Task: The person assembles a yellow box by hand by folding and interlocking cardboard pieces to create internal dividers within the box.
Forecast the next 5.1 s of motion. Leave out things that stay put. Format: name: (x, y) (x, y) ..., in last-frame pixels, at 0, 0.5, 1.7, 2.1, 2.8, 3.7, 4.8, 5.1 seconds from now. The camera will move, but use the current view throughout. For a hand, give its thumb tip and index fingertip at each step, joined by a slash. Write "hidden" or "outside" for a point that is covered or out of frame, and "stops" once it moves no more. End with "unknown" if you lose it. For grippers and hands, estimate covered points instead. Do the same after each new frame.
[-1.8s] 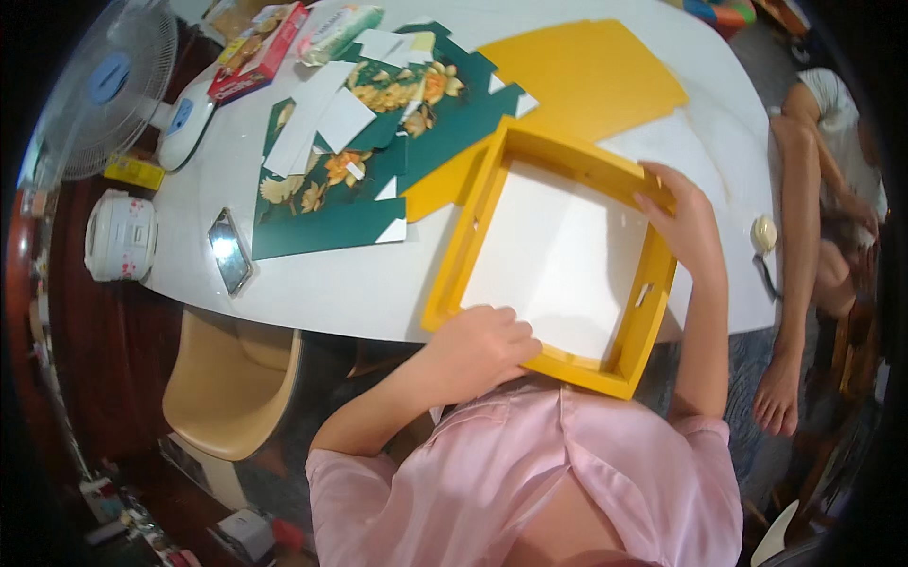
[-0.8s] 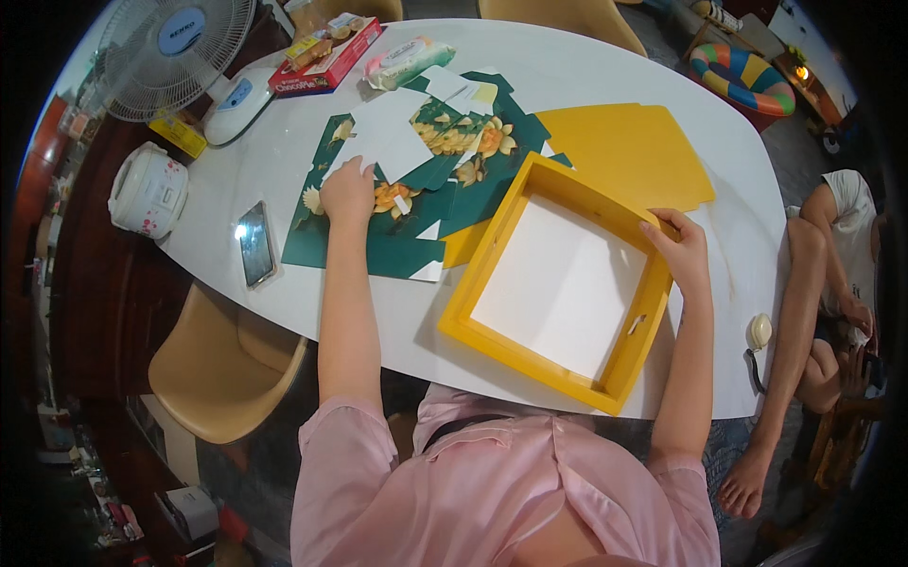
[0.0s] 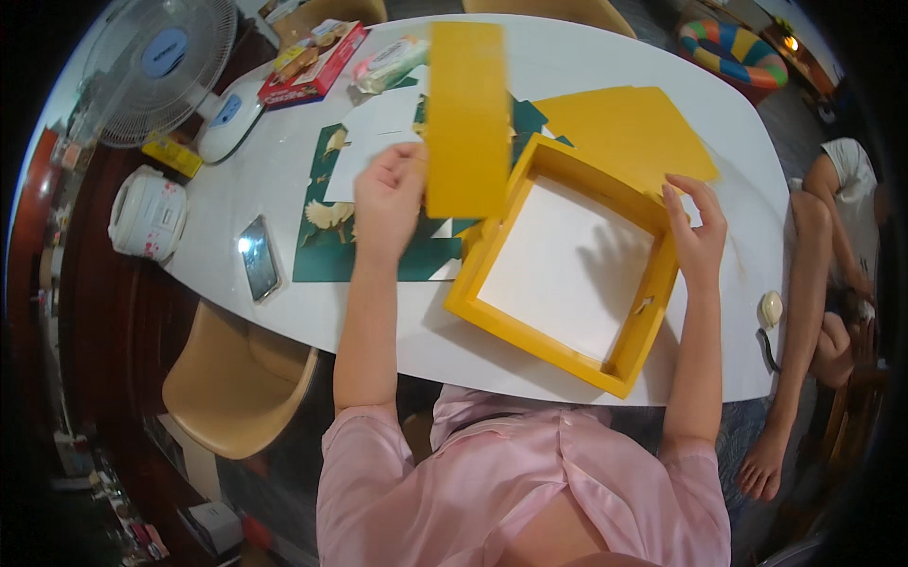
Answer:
yellow slotted cardboard divider: (467, 120) (633, 219) (583, 240) (596, 279) (586, 219) (617, 249) (599, 242) (603, 253)
small cardboard scrap: hidden (606, 226) hidden hidden (719, 288) stops
left hand: (422, 150)/(430, 153) (585, 240)/(592, 236) (535, 199)/(546, 203) (542, 163)/(553, 154) (571, 241)/(572, 215) (566, 271)/(549, 204) (566, 262)/(571, 240) (565, 262)/(554, 220)
right hand: (667, 190)/(675, 175) (643, 214)/(619, 223) (726, 182)/(714, 189) (709, 190)/(707, 182) (592, 277)/(623, 188) (590, 280)/(599, 223) (585, 274)/(589, 237) (585, 274)/(580, 251)

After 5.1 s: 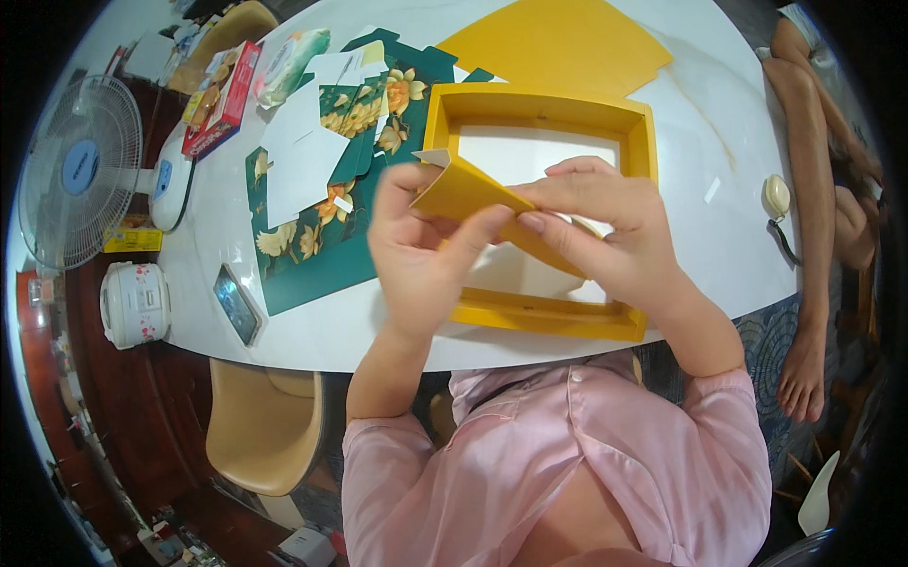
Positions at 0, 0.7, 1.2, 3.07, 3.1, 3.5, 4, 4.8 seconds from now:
yellow cardboard box tray: (538, 213) (538, 213) (538, 213) (538, 213) (538, 213) (538, 213) (538, 213) (575, 253)
yellow slotted cardboard divider: (514, 213) (527, 214) (494, 162) (497, 197) (507, 207) (518, 209) (528, 233) (615, 228)
left hand: (502, 219)/(476, 173) (388, 180)/(414, 157) (482, 197)/(462, 136) (412, 216)/(401, 182) (421, 222)/(410, 187) (416, 197)/(418, 171) (483, 193)/(479, 163) (505, 303)/(461, 228)
right hand: (529, 227)/(515, 201) (534, 235)/(517, 172) (548, 215)/(546, 168) (602, 194)/(592, 174) (599, 200)/(589, 180) (601, 217)/(598, 203) (540, 241)/(543, 215) (594, 211)/(607, 198)

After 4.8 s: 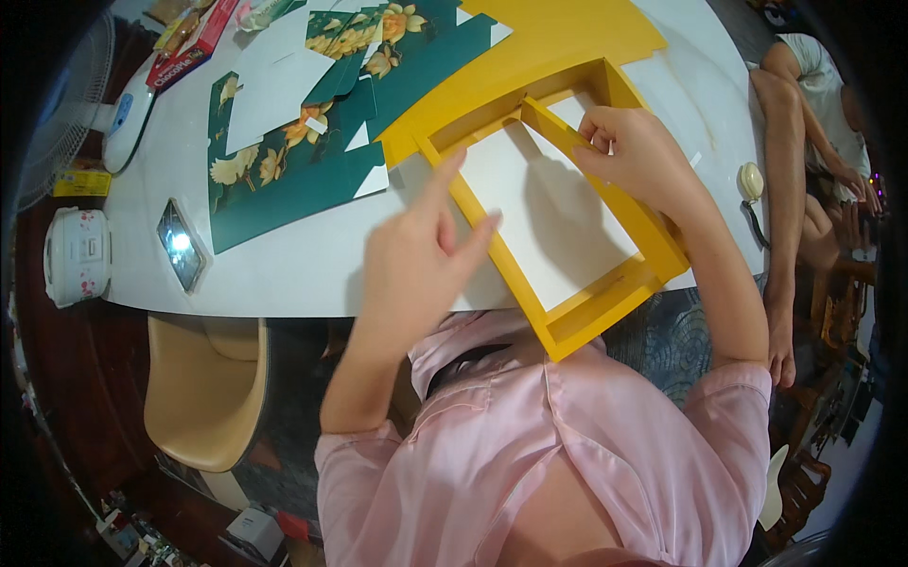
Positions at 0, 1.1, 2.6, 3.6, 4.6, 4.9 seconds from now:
yellow cardboard box tray: (556, 201) (549, 189) (555, 190) (567, 235) (532, 238) (527, 232)
yellow slotted cardboard divider: (603, 177) (585, 162) (572, 167) (576, 217) (451, 202) (604, 224)
small cardboard scrap: hidden hidden (619, 121) (596, 126) (559, 121) (548, 119)
left hand: (488, 238)/(445, 156) (487, 102)/(482, 69) (509, 110)/(506, 101) (504, 186)/(531, 144) (623, 235)/(627, 223) (604, 236)/(630, 183)
right hand: (584, 157)/(596, 148) (556, 130)/(567, 118) (631, 225)/(648, 218) (656, 247)/(660, 237) (653, 248)/(658, 207) (649, 245)/(656, 204)

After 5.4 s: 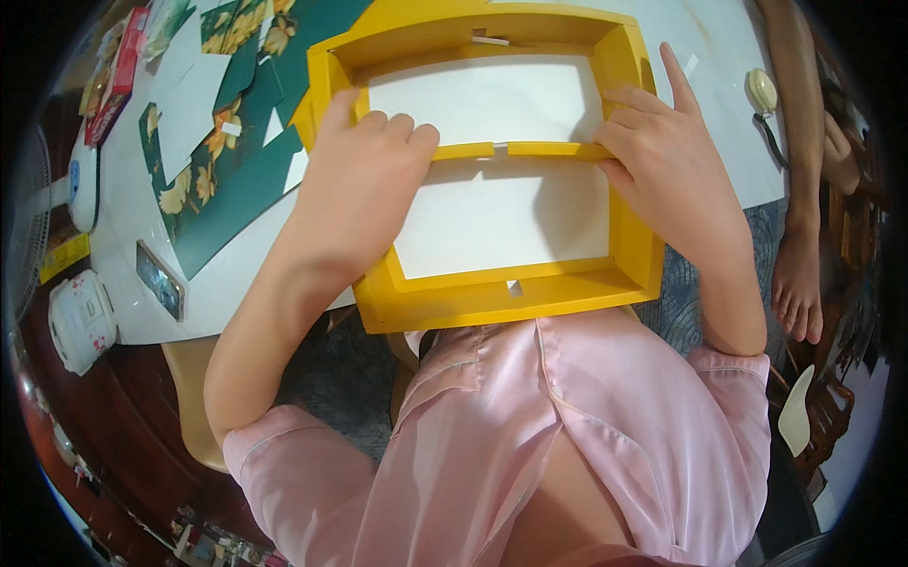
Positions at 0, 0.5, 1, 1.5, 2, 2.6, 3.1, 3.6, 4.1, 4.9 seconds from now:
yellow cardboard box tray: (490, 167) (482, 166) (479, 167) (481, 166) (473, 157) stops
yellow slotted cardboard divider: (497, 152) (495, 151) (496, 152) (494, 148) (487, 137) (493, 132) stops
small cardboard scrap: (491, 41) (473, 43) (467, 42) (454, 48) (442, 54) hidden hidden (449, 37) (454, 37) (503, 51)
left hand: (400, 164)/(410, 151) (396, 179)/(409, 162) (402, 182)/(401, 165) (416, 179)/(405, 159) (412, 178)/(400, 156) (417, 172)/(408, 151) (414, 170)/(407, 150) stops
right hand: (622, 158)/(613, 147) (608, 141)/(605, 143) (583, 136)/(575, 115) (515, 67)/(525, 65) (475, 54)/(476, 53) (446, 44)/(461, 43) (449, 42)/(452, 36) (469, 47)/(471, 40) (465, 43)/(479, 45) (531, 52)/(535, 41)

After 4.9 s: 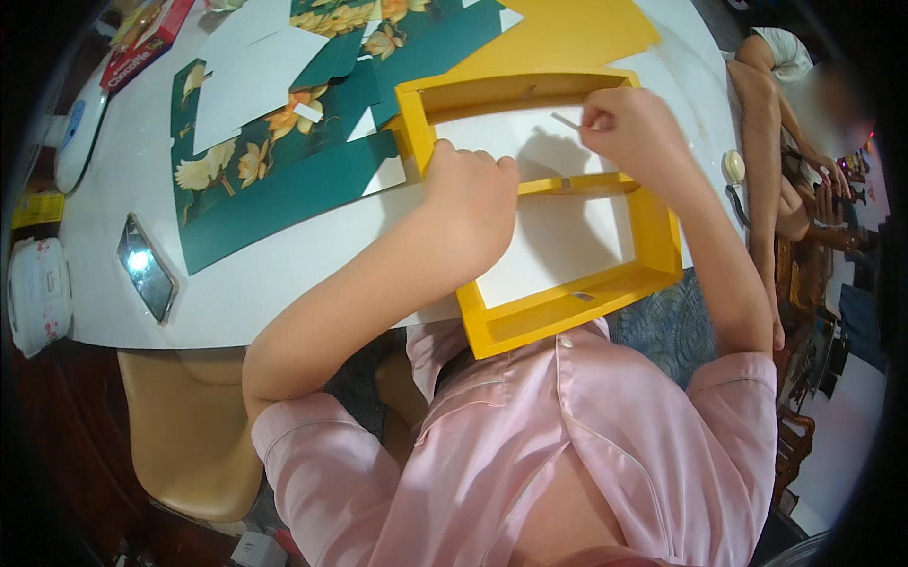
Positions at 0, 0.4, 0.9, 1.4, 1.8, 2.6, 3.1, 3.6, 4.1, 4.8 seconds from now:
yellow slotted cardboard divider: (560, 186) (553, 186) (580, 176) (562, 174) (558, 178) stops
yellow slotted cardboard divider: (238, 78) (238, 78) (238, 78) (238, 78) (238, 78) (237, 62) outside (595, 41) (598, 77) (636, 232)
small cardboard scrap: (566, 122) (697, 137) hidden hidden hidden hidden hidden hidden hidden hidden
left hand: (488, 202)/(485, 188) (506, 209)/(506, 175) (551, 194)/(546, 178) (518, 194)/(514, 172) (485, 200)/(482, 191) (236, 121)/(225, 118) (584, 99)/(597, 65) (634, 96)/(598, 18) (601, 75)/(553, 4) (599, 294)/(620, 184)
right hand: (590, 129)/(592, 120) (701, 150)/(701, 156) (683, 158)/(681, 140) (640, 164)/(638, 151) (624, 179)/(616, 161) (663, 105)/(651, 86) (654, 20)/(591, 4) (613, 131)/(631, 65) (639, 155)/(622, 131) (649, 274)/(632, 224)

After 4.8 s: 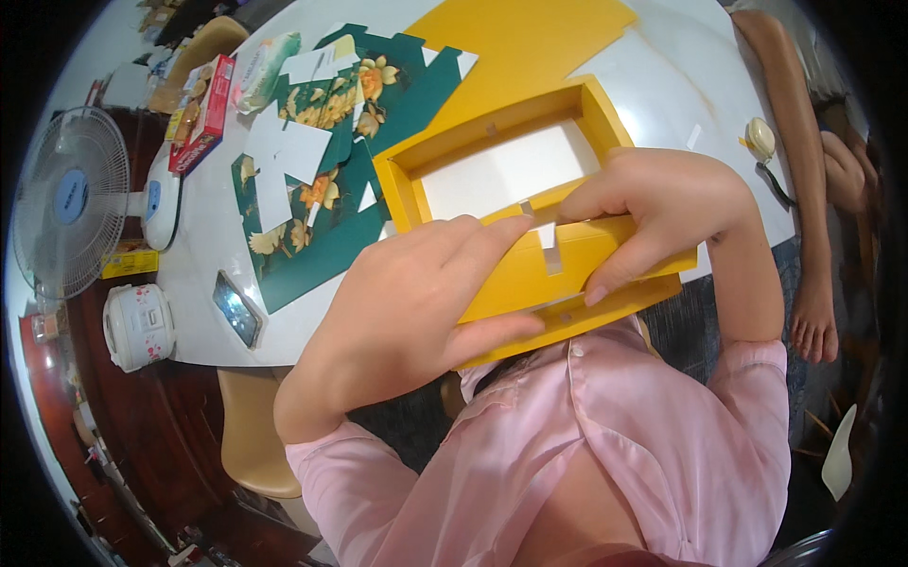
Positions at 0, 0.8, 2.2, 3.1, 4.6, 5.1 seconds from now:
yellow cardboard box tray: (525, 220) (525, 220) (525, 220) (519, 234) (502, 223) (506, 220)
yellow slotted cardboard divider: (526, 208) (526, 208) (526, 208) (537, 209) (532, 184) (532, 185)
yellow slotted cardboard divider: (548, 262) (535, 258) (570, 209) (555, 203) (542, 183) (530, 191)
left hand: (522, 324)/(521, 220) (480, 313)/(464, 266) (481, 205)/(462, 146) (517, 220)/(504, 222) (512, 214)/(503, 194) (513, 211)/(498, 200)
right hand: (590, 298)/(588, 245) (595, 251)/(577, 219) (592, 223)/(596, 204) (553, 204)/(545, 164) (541, 173)/(517, 126) (557, 221)/(568, 208)

